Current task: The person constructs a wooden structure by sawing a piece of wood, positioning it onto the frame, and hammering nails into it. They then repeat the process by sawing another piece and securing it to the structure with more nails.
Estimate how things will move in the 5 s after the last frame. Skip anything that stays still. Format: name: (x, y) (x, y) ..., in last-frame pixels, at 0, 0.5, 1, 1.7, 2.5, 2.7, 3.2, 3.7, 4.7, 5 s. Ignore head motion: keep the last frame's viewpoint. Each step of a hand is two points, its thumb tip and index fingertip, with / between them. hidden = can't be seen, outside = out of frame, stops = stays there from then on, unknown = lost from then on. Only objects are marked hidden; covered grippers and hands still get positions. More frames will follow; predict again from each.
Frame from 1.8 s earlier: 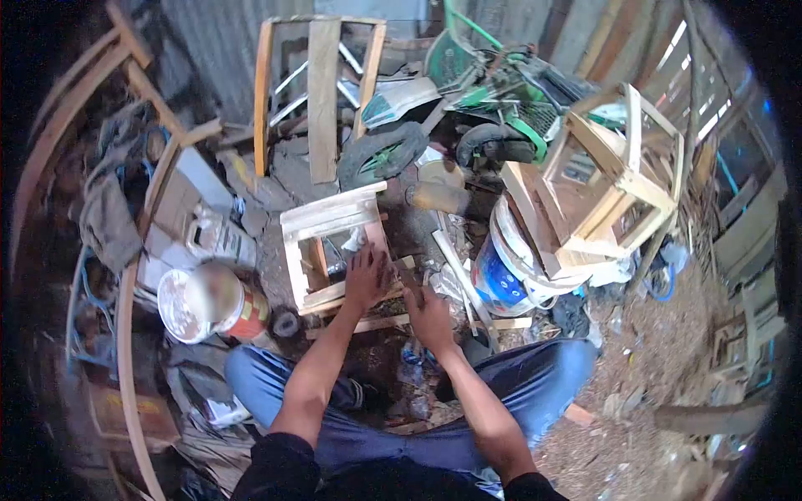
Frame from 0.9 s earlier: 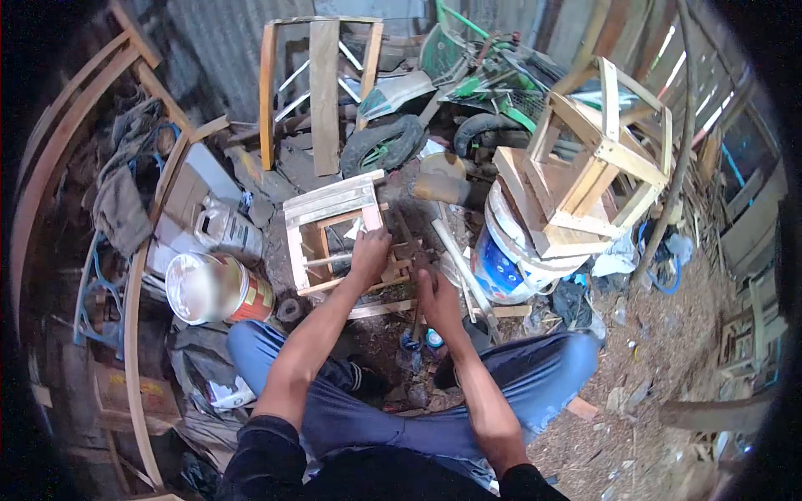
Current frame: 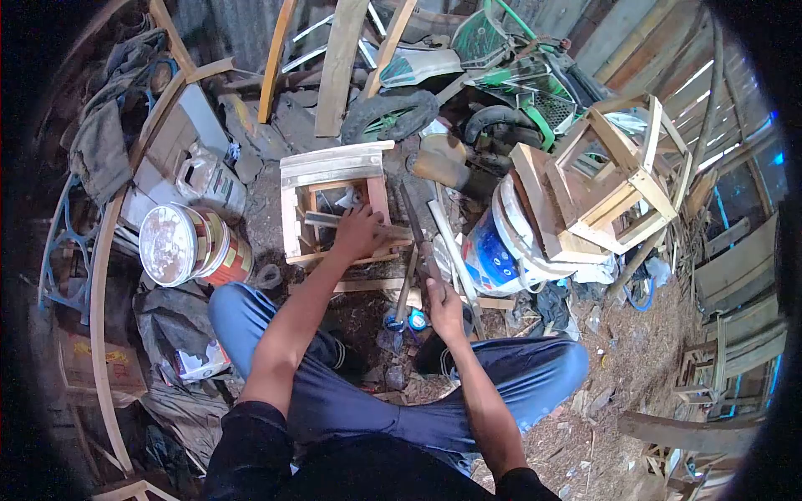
hand saw: (421, 240) (432, 231) (440, 230) (459, 216) (402, 204) (418, 207) (427, 232) (418, 252) (415, 235) (423, 223)
short wooden strip: (358, 227) (359, 237) (364, 236) (378, 209) (346, 224) (353, 213) (362, 248) (363, 250) (357, 250) (363, 246)
left hand: (383, 235)/(380, 219) (377, 230)/(372, 230) (392, 238)/(390, 224) (405, 171)/(400, 171) (354, 181)/(355, 178) (380, 190)/(378, 181) (404, 246)/(402, 232) (405, 252)/(404, 232) (404, 250)/(406, 233) (397, 242)/(400, 226)
right hand: (431, 280)/(432, 290) (464, 267)/(453, 290) (472, 264)/(462, 283) (490, 257)/(474, 278) (428, 246)/(416, 261) (440, 249)/(428, 267) (443, 265)/(433, 284) (436, 291)/(441, 309) (432, 267)/(435, 280) (444, 270)/(440, 281)

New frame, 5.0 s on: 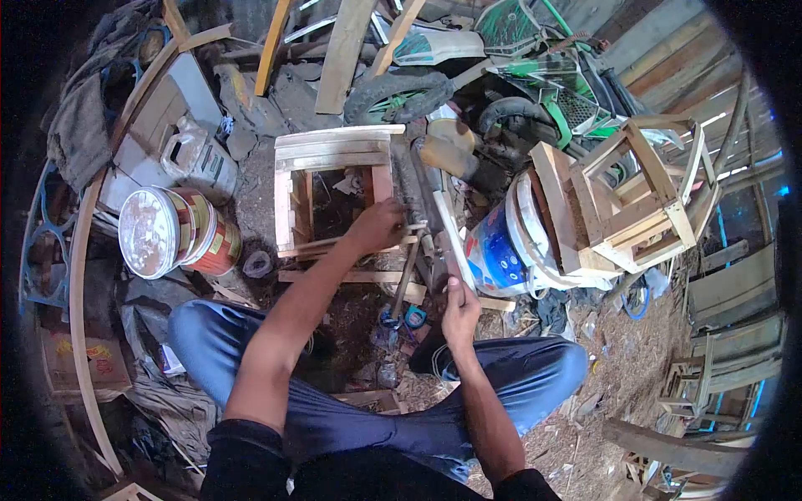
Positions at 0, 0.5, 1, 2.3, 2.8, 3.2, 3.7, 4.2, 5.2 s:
hand saw: (435, 223) (428, 209) (413, 213) (389, 259) (380, 253) (370, 233) (362, 206) (376, 251) (380, 252)
short wooden strip: (363, 240) (351, 223) (319, 224) (317, 245) (317, 245) (314, 246) (314, 246) (319, 245) (322, 245)
left hand: (401, 238)/(406, 221) (381, 222)/(391, 208) (355, 226)/(364, 207) (351, 215)/(344, 217) (347, 216)/(327, 189) stops
right hand: (455, 279)/(448, 288) (440, 264)/(430, 280) (433, 264)/(424, 282) (416, 303)/(420, 315) (395, 279)/(400, 281) (392, 254)/(402, 275) (380, 204)/(396, 230) (379, 277)/(383, 283) (384, 275)/(386, 281)

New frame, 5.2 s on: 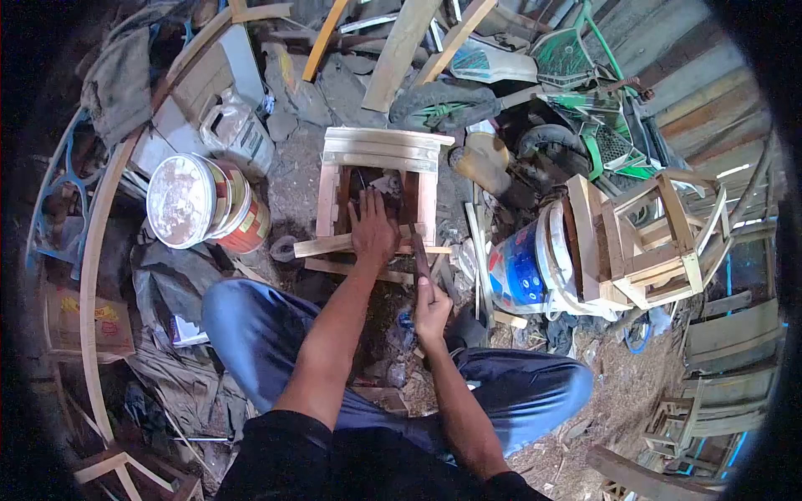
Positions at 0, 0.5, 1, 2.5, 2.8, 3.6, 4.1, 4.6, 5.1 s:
hand saw: (420, 257) (423, 190) (444, 268) (417, 233) (419, 254) (433, 216) (446, 260) (437, 266) (424, 248)
left hand: (390, 219)/(374, 190) (390, 218)/(376, 189) (391, 219)/(378, 192) (394, 221)/(380, 190) (393, 222)/(379, 195) (388, 216)/(373, 186) (390, 213)/(376, 190) (392, 222)/(383, 199) (395, 224)/(384, 207)
right hand: (422, 280)/(421, 285) (438, 164)/(425, 183) (472, 305)/(466, 313) (418, 249)/(420, 256) (420, 273)/(419, 273) (451, 225)/(442, 241) (479, 289)/(471, 319) (466, 298)/(464, 322) (446, 271)/(449, 282)

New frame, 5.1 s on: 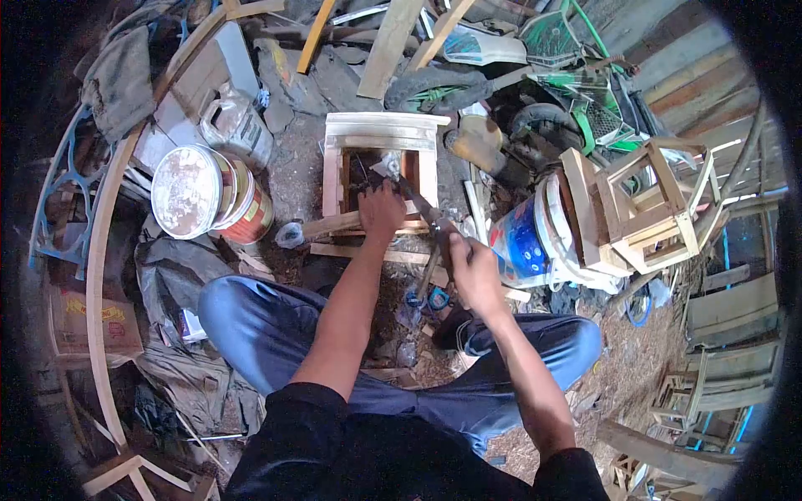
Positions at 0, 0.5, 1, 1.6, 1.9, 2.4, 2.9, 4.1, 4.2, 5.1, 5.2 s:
hand saw: (432, 217) (451, 205) (444, 234) (438, 225) (430, 188) (423, 172) (417, 198) (427, 195) (415, 185) (425, 191) (424, 198)
right hand: (455, 236)/(457, 249) (483, 234)/(479, 255) (472, 261)/(470, 277) (465, 240)/(470, 271) (436, 174)/(453, 206) (434, 162)/(442, 186) (421, 211)/(425, 213) (438, 193)/(438, 209) (428, 179)/(430, 192) (437, 190)/(440, 200) (444, 220)/(444, 228)

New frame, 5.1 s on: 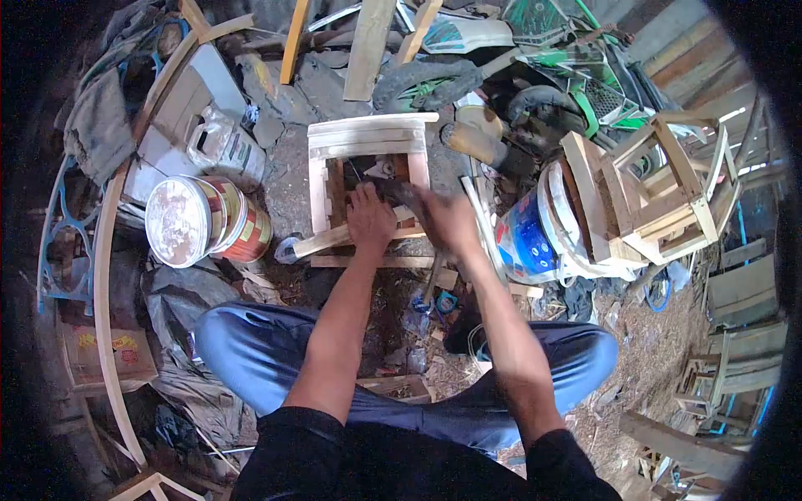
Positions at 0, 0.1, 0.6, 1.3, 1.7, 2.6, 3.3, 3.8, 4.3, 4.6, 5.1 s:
hand saw: (410, 198) (412, 205) (446, 219) (447, 260) (436, 260) (415, 198) (412, 206) (412, 197) (405, 189) (409, 234) (431, 214)
left hand: (384, 205)/(368, 187) (385, 206)/(369, 188) (392, 207)/(384, 200) (396, 221)/(390, 205) (394, 217)/(391, 207) (370, 196)/(349, 182) (362, 194)/(323, 175) (360, 195)/(324, 174) (357, 190)/(325, 173) (352, 187)/(322, 173) (387, 216)/(379, 199)
right hand: (421, 196)/(428, 206) (434, 227)/(436, 234) (473, 237)/(466, 264) (479, 302)/(477, 310) (464, 299)/(464, 305) (433, 187)/(442, 220) (420, 211)/(434, 233) (425, 183)/(438, 203) (413, 184)/(426, 217) (405, 260)/(410, 254) (448, 246)/(449, 255)

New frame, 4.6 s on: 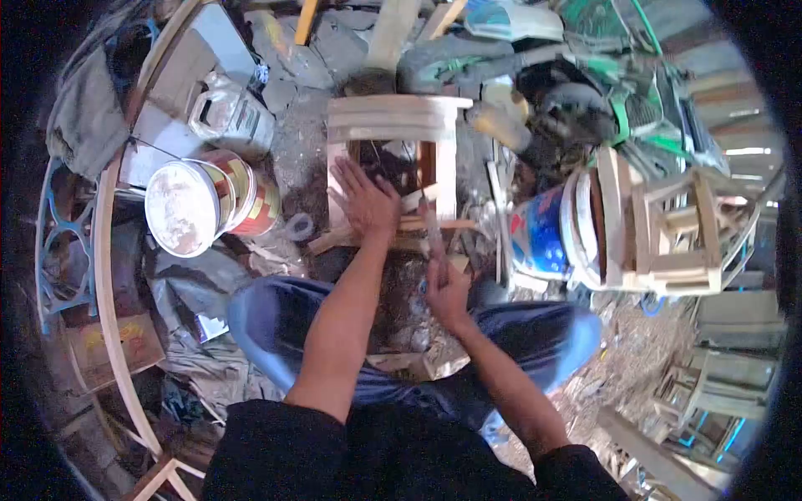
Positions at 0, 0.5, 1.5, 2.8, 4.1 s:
hand saw: (434, 235) (463, 225) (502, 240) (479, 267) (449, 236)
short wooden strip: (372, 219) (383, 219) (417, 233) (388, 214) (381, 216)
left hand: (376, 177)/(343, 159) (413, 215)/(405, 195) (465, 229)/(444, 229) (432, 201)/(421, 196) (431, 203)/(416, 201)
right hand: (428, 264)/(432, 255) (476, 261)/(473, 265) (510, 297)/(500, 290) (486, 305)/(482, 304) (456, 265)/(454, 267)

